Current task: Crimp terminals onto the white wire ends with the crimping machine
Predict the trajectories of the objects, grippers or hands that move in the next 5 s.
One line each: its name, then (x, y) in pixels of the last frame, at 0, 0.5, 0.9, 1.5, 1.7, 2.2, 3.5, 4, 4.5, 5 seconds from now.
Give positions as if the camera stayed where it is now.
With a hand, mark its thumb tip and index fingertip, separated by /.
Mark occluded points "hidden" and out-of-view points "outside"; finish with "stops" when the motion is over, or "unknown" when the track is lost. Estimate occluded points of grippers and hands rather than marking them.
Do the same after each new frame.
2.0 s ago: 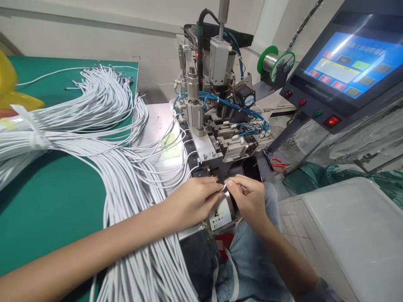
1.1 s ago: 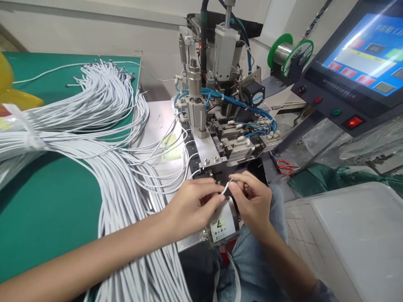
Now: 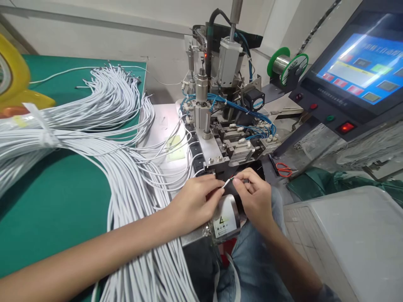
white wire: (226, 183) (221, 184) (221, 182) (221, 182) (221, 183) (221, 182) (198, 172) stops
white wire: hidden hidden hidden hidden hidden hidden (234, 223) (242, 206) (236, 189) (239, 196)
white wire: hidden hidden hidden hidden hidden hidden (216, 271) (238, 220) (234, 248) (234, 248)
left hand: (221, 188)/(227, 193) (210, 189)/(212, 194) (210, 189)/(219, 188) (207, 191)/(218, 186) (207, 191)/(218, 185) (204, 193)/(214, 189) (243, 235)/(242, 223) (232, 207)/(233, 210) (227, 201)/(230, 204) (229, 203)/(232, 206)
right hand: (235, 179)/(233, 184) (227, 180)/(226, 186) (225, 181)/(224, 186) (225, 178)/(224, 183) (224, 177)/(224, 183) (223, 180)/(225, 187) (231, 239)/(226, 239) (255, 210)/(248, 192) (269, 209)/(252, 193) (252, 197)/(244, 193)

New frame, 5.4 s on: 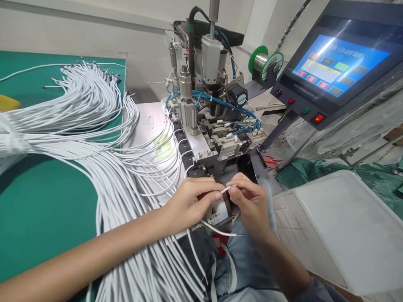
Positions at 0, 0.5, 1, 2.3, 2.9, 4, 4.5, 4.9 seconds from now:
white wire: (226, 190) (222, 192) (222, 191) (215, 176) (211, 178) (207, 180) (195, 169) (190, 168)
white wire: (222, 233) (222, 233) (222, 233) (222, 233) (222, 233) (222, 233) (190, 236) (206, 219)
left hand: (223, 192)/(229, 198) (223, 194)/(222, 203) (222, 194)/(222, 201) (209, 182)/(211, 186) (201, 185)/(209, 184) (183, 190)/(186, 199) (193, 184)/(195, 189) (235, 243)/(242, 231)
right hand: (228, 189)/(224, 188) (223, 188)/(219, 194) (223, 187)/(218, 192) (219, 173)/(217, 179) (214, 175)/(215, 180) (216, 172)/(219, 181) (206, 236)/(202, 234) (212, 219)/(201, 233)

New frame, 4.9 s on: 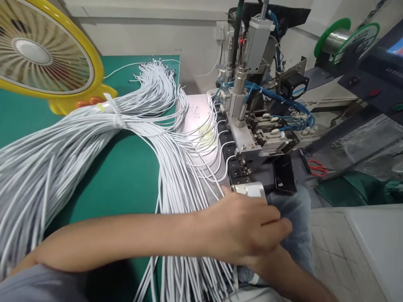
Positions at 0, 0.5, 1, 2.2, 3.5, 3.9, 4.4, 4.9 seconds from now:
white wire: (256, 203) (287, 186) (287, 182) (267, 169) (248, 166) (238, 161) hidden hidden
white wire: hidden (251, 229) (251, 229) (251, 229) (251, 229) (251, 229) (249, 242) (282, 193)
left hand: (278, 235)/(285, 227) (267, 189)/(275, 182) (266, 187)/(272, 193) (251, 176)/(252, 180) (222, 173)/(224, 181) (227, 166)/(226, 170) (276, 224)/(277, 218) (274, 197)/(273, 205)
right hand: (250, 207)/(237, 217) (278, 189)/(284, 186) (278, 183)/(274, 181) (266, 169)/(259, 178) (250, 163)/(253, 172) (266, 211)/(265, 211) (247, 244)/(245, 253) (277, 192)/(272, 192)

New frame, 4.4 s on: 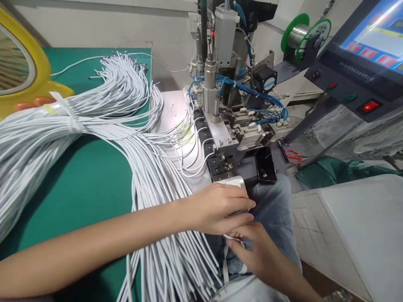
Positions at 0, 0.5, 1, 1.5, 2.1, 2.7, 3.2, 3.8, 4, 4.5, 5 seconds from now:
white wire: (232, 238) (253, 187) (249, 186) (244, 180) (233, 162) (231, 164) (229, 165) (214, 154) (215, 156) (208, 155) (208, 155)
white wire: hidden hidden hidden hidden hidden hidden hidden hidden hidden (216, 233) (253, 184)
left hand: (254, 217)/(256, 211) (249, 192)/(250, 199) (237, 185)/(246, 196) (237, 183)/(242, 183) (220, 172)/(223, 176) (213, 173)/(226, 168) (213, 173)/(222, 169) (202, 163)/(203, 168) (214, 164)/(208, 173) (249, 203)/(241, 206) (244, 189)/(252, 187)
right hand: (231, 240)/(229, 250) (252, 186)/(248, 186) (252, 186)/(246, 190) (248, 180)/(240, 184) (244, 165)/(237, 171) (232, 161)/(234, 170) (231, 162)/(234, 170) (236, 204)/(233, 208) (212, 243)/(211, 258) (223, 235)/(221, 245) (258, 187)/(251, 183)

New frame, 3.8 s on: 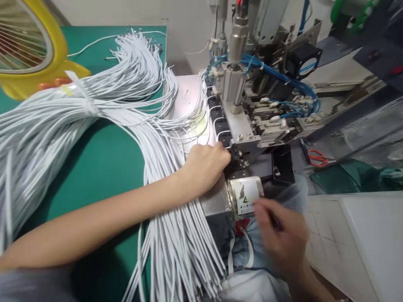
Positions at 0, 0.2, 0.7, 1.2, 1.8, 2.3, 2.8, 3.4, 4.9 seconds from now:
white wire: hidden hidden (224, 234) (275, 190) (270, 189) (266, 190) (266, 190) (258, 176) (245, 162)
left hand: (215, 158)/(215, 163) (229, 160)/(220, 170) (268, 211)/(256, 211) (264, 194)/(272, 193) (268, 193)/(265, 203) (272, 195)/(266, 201) (271, 197)/(265, 203) (256, 179)/(247, 186) (226, 170)/(238, 166)
right hand: (250, 208)/(246, 211) (220, 243)/(218, 257) (232, 236)/(230, 246) (282, 195)/(273, 188) (273, 190)/(265, 187) (267, 191)/(258, 195) (268, 191)/(262, 196) (264, 175)/(266, 194) (246, 158)/(248, 166)

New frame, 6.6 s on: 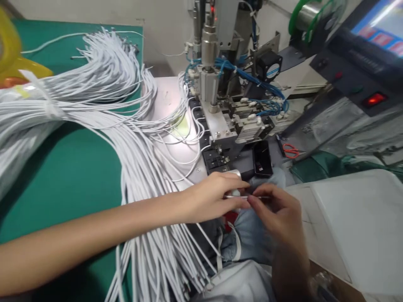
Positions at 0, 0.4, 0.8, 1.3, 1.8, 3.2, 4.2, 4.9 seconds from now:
white wire: (239, 197) (251, 184) (247, 182) (243, 176) (233, 158) (228, 158) (220, 160) (204, 150)
left hand: (250, 202)/(252, 194) (245, 184)/(246, 198) (233, 182)/(244, 190) (234, 177)/(235, 175) (219, 168)/(221, 172) (211, 167)/(221, 161) (199, 166)/(200, 172) (246, 209)/(239, 195)
right hand: (248, 199)/(249, 200) (255, 184)/(248, 185) (249, 185)/(244, 189) (244, 178)/(248, 192) (240, 162)/(234, 167) (236, 157)/(228, 160) (235, 155)/(238, 165) (233, 214)/(230, 218)

